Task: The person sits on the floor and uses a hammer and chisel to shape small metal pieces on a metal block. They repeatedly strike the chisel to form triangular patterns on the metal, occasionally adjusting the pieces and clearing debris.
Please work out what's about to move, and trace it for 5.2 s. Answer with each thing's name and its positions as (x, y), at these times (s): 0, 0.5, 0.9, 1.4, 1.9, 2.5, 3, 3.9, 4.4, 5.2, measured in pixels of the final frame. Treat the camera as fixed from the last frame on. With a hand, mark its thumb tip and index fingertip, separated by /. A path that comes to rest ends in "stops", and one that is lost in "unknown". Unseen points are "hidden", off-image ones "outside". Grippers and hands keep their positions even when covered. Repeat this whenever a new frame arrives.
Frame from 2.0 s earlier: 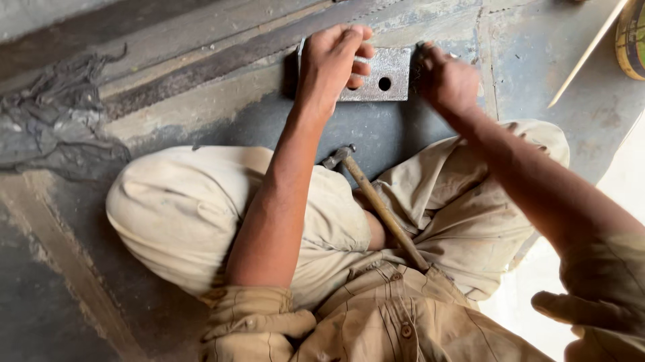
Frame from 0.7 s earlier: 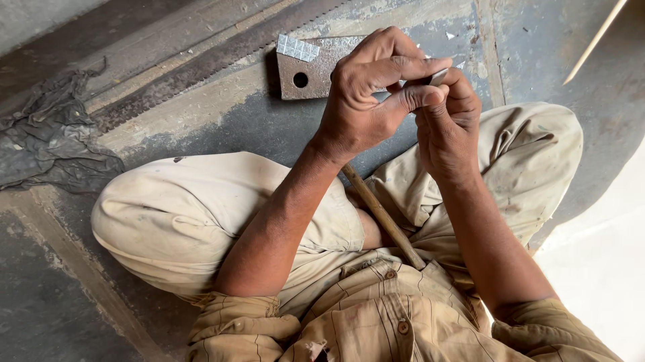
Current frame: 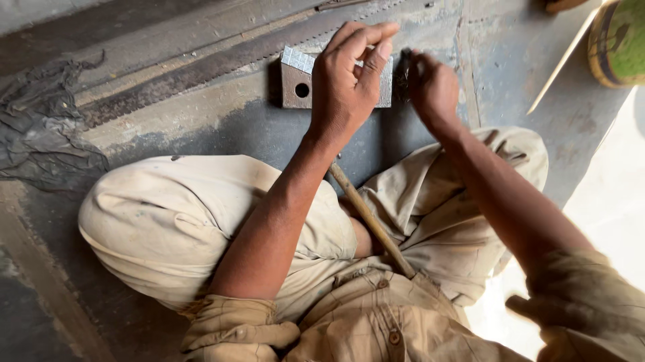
small flat steel chisel: (407, 56) (432, 42) (454, 29) hidden hidden (403, 65) (416, 90) (452, 163) (416, 155) (422, 151)
left hand: (393, 41)/(400, 24) (384, 35)/(392, 19) (383, 32)/(391, 18) (388, 37)/(395, 25) (384, 35)/(392, 22) (381, 38)/(387, 27) (379, 44)/(383, 35) (455, 164)/(453, 150) (432, 144)/(428, 133) (433, 163)/(440, 142)
right hand: (424, 46)/(429, 44) (424, 39)/(429, 46) (433, 42)/(440, 44) (429, 48)/(432, 50) (430, 42)/(437, 45) (406, 56)/(409, 59) (428, 41)/(434, 43) (449, 166)/(419, 155) (424, 151)/(393, 150) (423, 158)/(415, 144)

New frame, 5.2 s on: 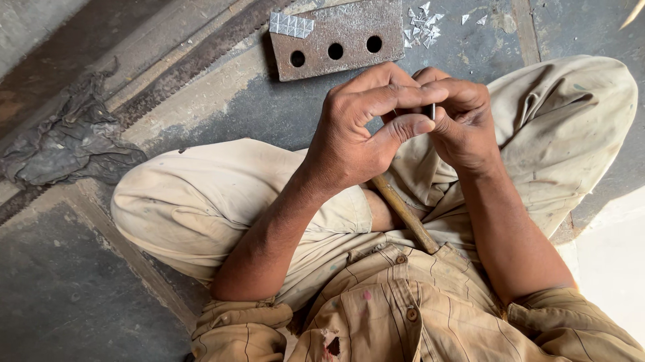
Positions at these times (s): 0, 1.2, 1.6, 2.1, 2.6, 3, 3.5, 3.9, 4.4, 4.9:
small flat steel chisel: (425, 110) hidden hidden outside outside (457, 10) (433, 68) (433, 115) (424, 109) hidden
left hand: (435, 125)/(439, 98) (362, 38)/(357, 9) (362, 34)/(363, 2) (365, 37)/(365, 9) (364, 32)/(365, 5) (363, 26)/outside (415, 89)/(404, 46) (433, 122)/(433, 107) (437, 126)/(438, 121) (422, 110)/(424, 96)
right hand: (434, 117)/(423, 101) outside outside outside outside outside (450, 48)/(435, 52) (431, 111)/(433, 101) (439, 116)/(428, 110) (423, 118)/(422, 112)

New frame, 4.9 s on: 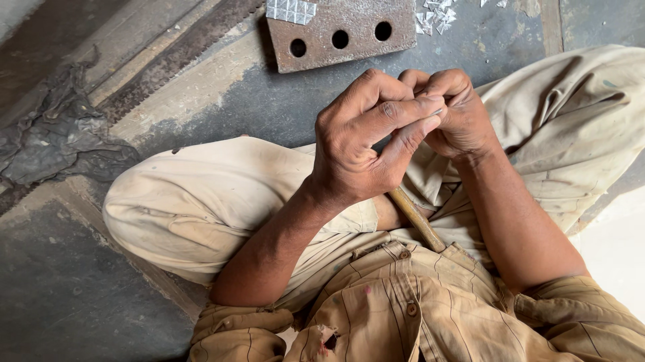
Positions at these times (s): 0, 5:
ball-peen hammer with wooden handle: (398, 197) (490, 87)
left hand: (434, 112)/(438, 98) outside
right hand: (433, 115)/(431, 108) (475, 132)/(477, 139)

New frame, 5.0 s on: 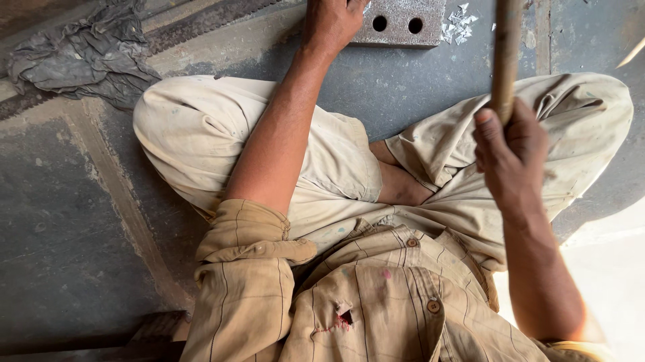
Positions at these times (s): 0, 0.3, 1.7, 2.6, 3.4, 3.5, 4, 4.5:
ball-peen hammer with wooden handle: (505, 65) hidden (464, 94) (494, 59) (496, 54) (486, 65) (510, 50) (522, 42)
left hand: outside outside outside (387, 2)/outside outside outside outside outside
right hand: (484, 111)/(484, 123) (642, 136)/(597, 133) (454, 136)/(452, 152) (472, 124)/(468, 137) (475, 118)/(473, 136) (468, 130)/(465, 147) (485, 115)/(480, 128) outside/(616, 162)

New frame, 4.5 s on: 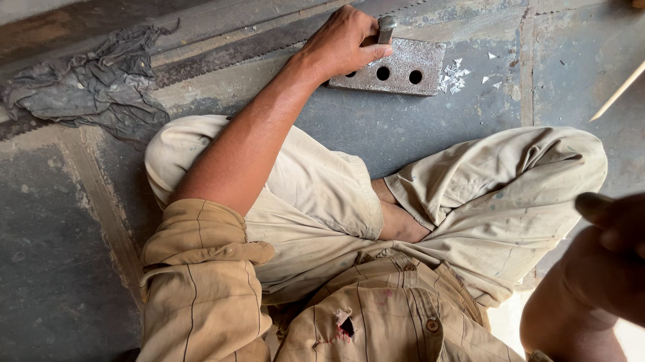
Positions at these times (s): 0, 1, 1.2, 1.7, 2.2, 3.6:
ball-peen hammer with wooden handle: (514, 111) (544, 101) (610, 115) (402, 186) (397, 205) (397, 205)
small flat steel chisel: (385, 33) (384, 31) (386, 34) (369, 19) hidden (345, 95)
left hand: (389, 51)/(375, 46) (390, 47)/(380, 43) (388, 51)/(375, 47) (370, 42)/(354, 41) (328, 28)/(315, 21) (440, 182)/(455, 155)
right hand: (623, 231)/(596, 221) (502, 163)/(493, 167) (543, 175)/(524, 174) (398, 193)/(401, 215) (432, 186)/(439, 173) outside/(599, 167)

